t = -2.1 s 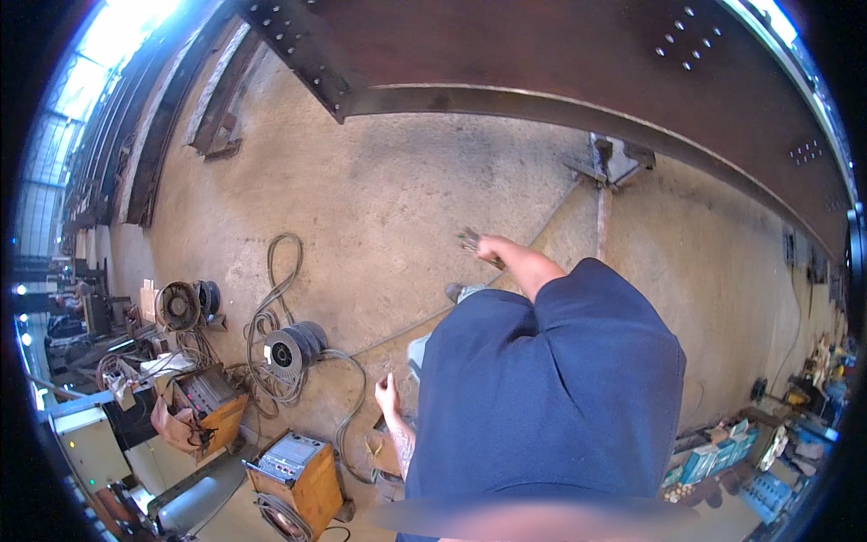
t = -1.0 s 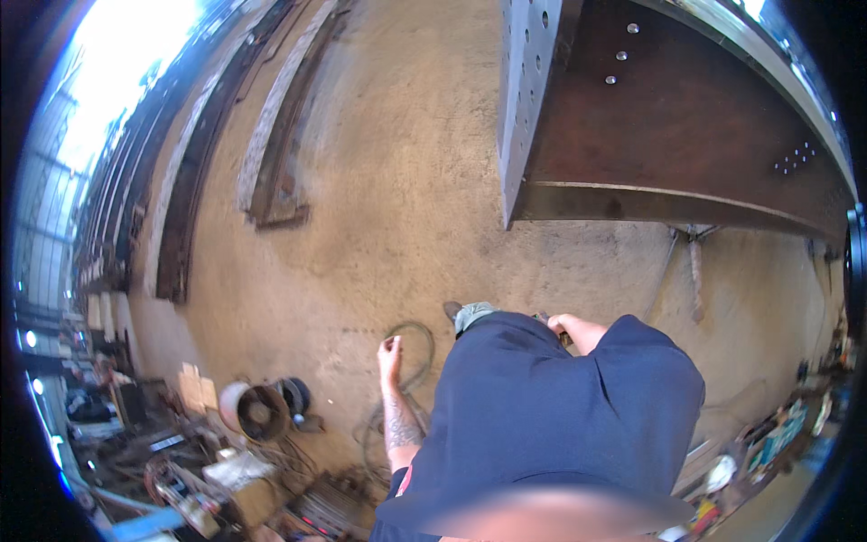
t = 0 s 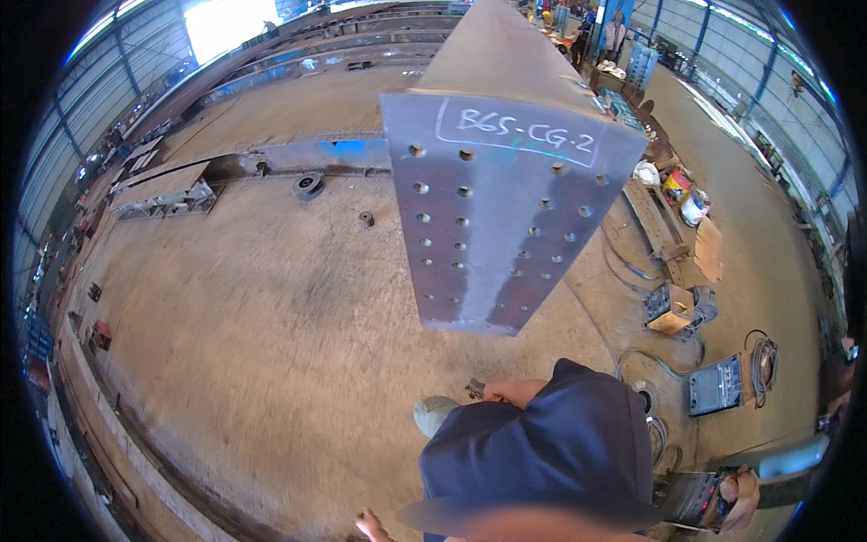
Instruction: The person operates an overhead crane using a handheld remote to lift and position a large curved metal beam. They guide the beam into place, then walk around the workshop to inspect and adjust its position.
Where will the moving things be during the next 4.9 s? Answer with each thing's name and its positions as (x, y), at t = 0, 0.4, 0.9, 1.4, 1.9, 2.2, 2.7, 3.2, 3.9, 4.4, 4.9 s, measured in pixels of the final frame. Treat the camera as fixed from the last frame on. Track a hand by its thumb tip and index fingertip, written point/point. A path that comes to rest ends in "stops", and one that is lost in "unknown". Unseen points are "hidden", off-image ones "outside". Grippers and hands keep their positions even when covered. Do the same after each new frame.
handheld crane remote: (478, 390) (460, 373) (322, 312) (326, 248) (385, 323) (352, 345) (354, 309) (344, 305) (378, 298) (356, 292) (371, 287)
large steel I-beam: (499, 108) (499, 108) (499, 108) (499, 108) (499, 108) (478, 102) (488, 90) (495, 97) (480, 61) (481, 65) (496, 113)
left hand: (368, 503)/(370, 507) (335, 410)/(333, 412) (288, 250)/(289, 255) (350, 124)/(357, 118) (462, 43)/(478, 65) (495, 33)/(508, 57) (501, 30)/(524, 54) (505, 37)/(525, 62) (506, 39)/(506, 47) (517, 46)/(524, 56) (529, 55)/(536, 66)
right hand: (485, 401)/(489, 399) (459, 389)/(465, 387) (312, 330)/(322, 321) (310, 245)/(323, 248) (381, 307)/(395, 331) (354, 330)/(356, 345) (357, 301)/(356, 311) (344, 295)/(342, 307) (377, 293)/(373, 297) (362, 288)/(354, 294) (378, 283)/(371, 292)

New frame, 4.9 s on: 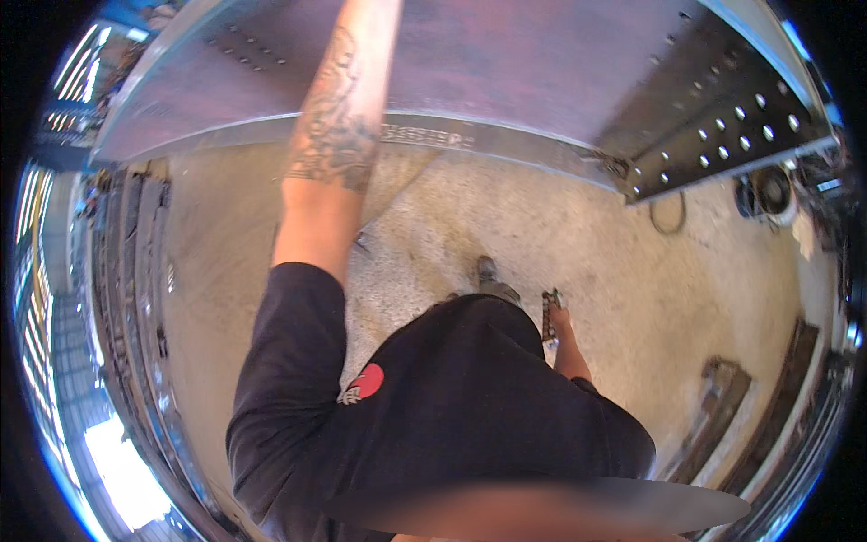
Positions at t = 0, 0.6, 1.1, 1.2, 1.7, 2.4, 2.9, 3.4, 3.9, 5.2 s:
handheld crane remote: (550, 314) (548, 317) (557, 313) (557, 313) (568, 292) (581, 302) (595, 286) (600, 282) (602, 284) (586, 287)
large steel I-beam: (420, 61) (261, 60) (275, 44) (280, 34) (273, 23) outside (259, 2) outside (266, 1) (285, 1)
left hand: outside outside outside outside outside outside outside outside outside/(424, 0) outside/(432, 3)
right hand: (549, 305)/(552, 314) (545, 312)/(549, 327) (550, 300)/(561, 305) (551, 298)/(562, 304) (562, 279)/(573, 284) (576, 290)/(583, 300) (588, 273)/(597, 281) (592, 265)/(602, 273) (592, 270)/(603, 280) (574, 276)/(578, 279)

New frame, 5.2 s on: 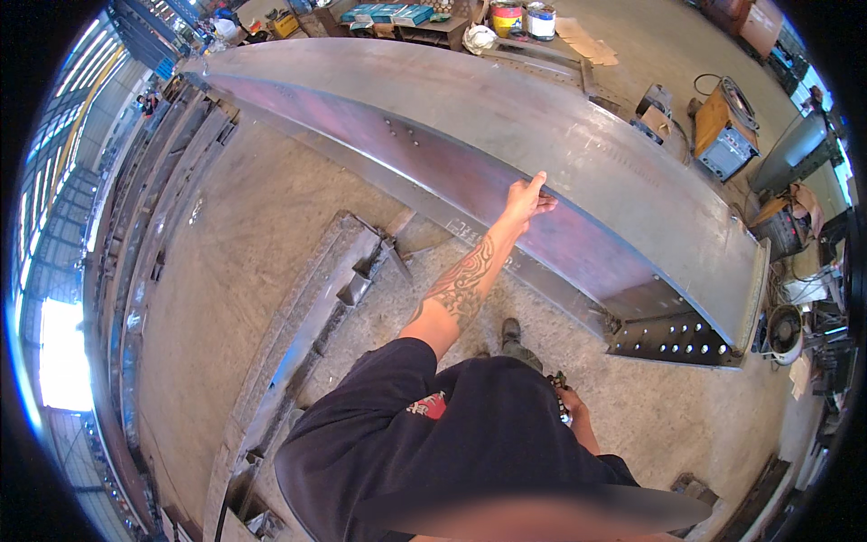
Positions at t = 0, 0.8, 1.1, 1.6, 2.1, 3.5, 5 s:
left hand: (539, 170)/(536, 186) (541, 178)/(538, 195) (542, 181)/(538, 198) (543, 184)/(539, 201) (544, 184)/(538, 201) (535, 182)/(532, 198) (536, 192)/(536, 207)
right hand: (553, 387)/(556, 388) (551, 385)/(563, 386) (549, 388)/(564, 385) (553, 384)/(564, 385) (558, 381)/(570, 386) (563, 379)/(578, 375) (563, 390)/(578, 385)

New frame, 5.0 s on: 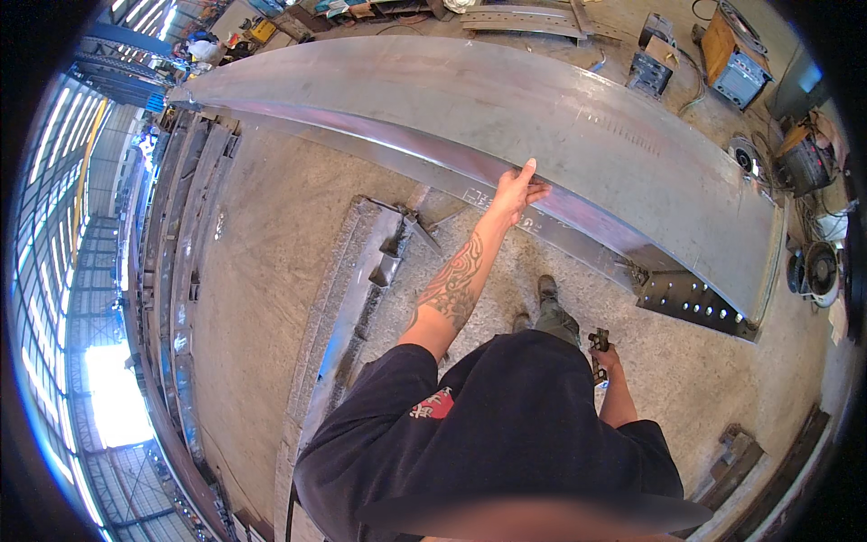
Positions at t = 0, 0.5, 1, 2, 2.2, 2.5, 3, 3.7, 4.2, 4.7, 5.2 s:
handheld crane remote: (599, 356) (597, 357) (596, 357) (598, 340) (599, 344) (611, 344) (609, 333) (604, 358) (603, 353) (601, 357) (605, 342)
right hand: (589, 352)/(605, 346) (590, 351)/(604, 346) (588, 350)/(602, 345) (588, 325)/(601, 326) (591, 327)/(605, 330) (603, 323)/(614, 329) (595, 343)/(611, 333) (596, 358)/(605, 365) (599, 344)/(610, 353) (596, 349)/(607, 356) (597, 335)/(610, 344)

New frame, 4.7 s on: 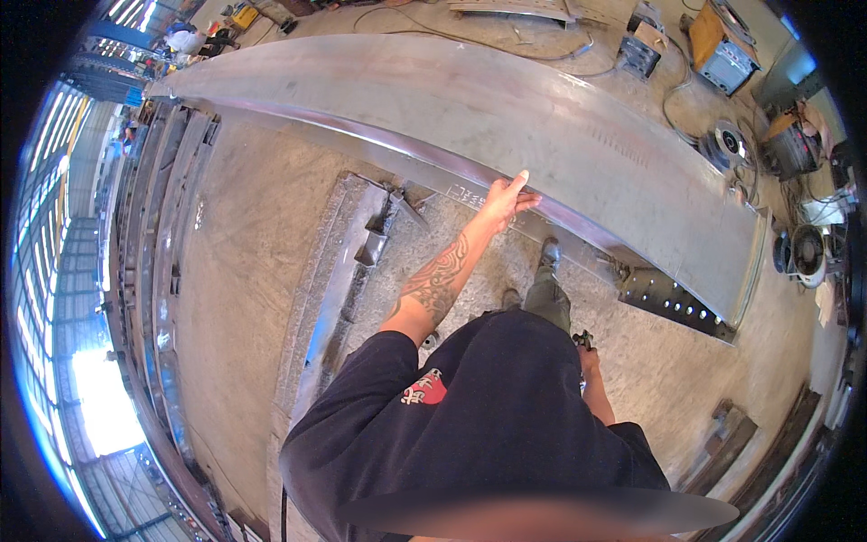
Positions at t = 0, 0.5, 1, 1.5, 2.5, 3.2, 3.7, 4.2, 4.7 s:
handheld crane remote: (583, 350) (587, 336) (589, 342) (563, 315) (417, 220) (375, 217) (296, 141) (285, 142) (235, 137)
large steel I-beam: (427, 115) (403, 111) (380, 113) (226, 85) stops
left hand: (524, 171)/(521, 184) (524, 169)/(528, 181) (526, 195)/(523, 198) (403, 331)/(407, 328) (323, 333)/(319, 335) (264, 209)/(261, 215) (249, 221)/(251, 225) (237, 184)/(240, 188) (230, 201)/(233, 209)
right hand: (578, 343)/(589, 349) (579, 330)/(591, 337) (579, 335)/(591, 342) (547, 311)/(571, 306) (400, 218)/(423, 209) (365, 213)/(386, 216) (287, 143)/(305, 140) (277, 146)/(292, 141) (230, 142)/(237, 134)

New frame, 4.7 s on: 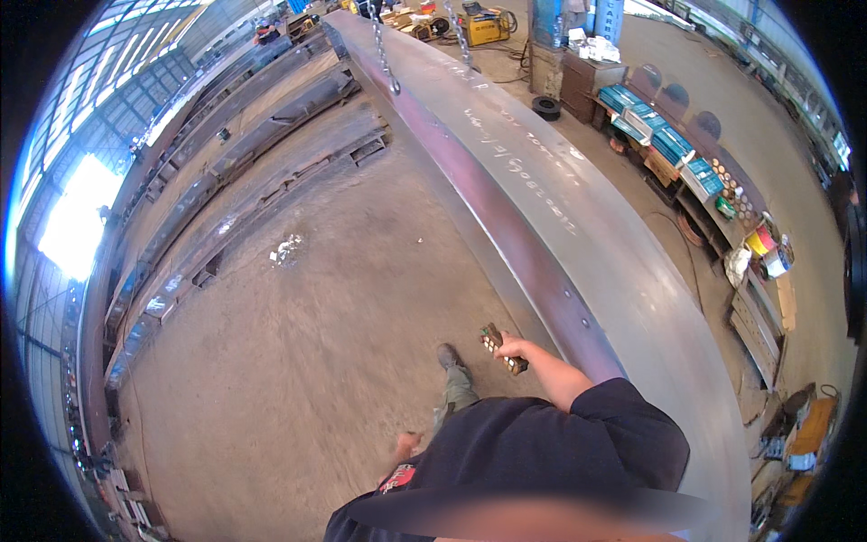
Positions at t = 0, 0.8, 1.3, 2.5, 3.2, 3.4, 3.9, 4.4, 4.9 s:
handheld crane remote: (503, 348) (429, 143) (446, 67) (439, 19) (378, 54) (372, 65) (337, 79) (275, 109) (223, 143)
lifting chain with hook: (383, 54) (383, 54) (383, 54) (362, 3) (323, 17) (322, 26) (293, 33) (234, 60) (190, 104)
lifting chain with hook: (461, 38) (461, 38) (461, 38) outside outside outside (351, 23) (284, 51) (209, 107)
left hand: (423, 432)/(417, 438) (384, 188)/(384, 197) (391, 109)/(385, 108) (377, 65)/(375, 66) (355, 71)/(348, 71) (338, 95)/(330, 97) (320, 251)/(325, 262) (312, 248)/(314, 259) (286, 263)/(294, 276)
right hand: (495, 358)/(501, 335) (424, 137)/(436, 133) (439, 61)/(457, 60) (432, 17)/(446, 11) (380, 58)/(377, 50) (371, 69)/(369, 62) (333, 82)/(336, 74) (276, 114)/(274, 103) (225, 146)/(220, 140)

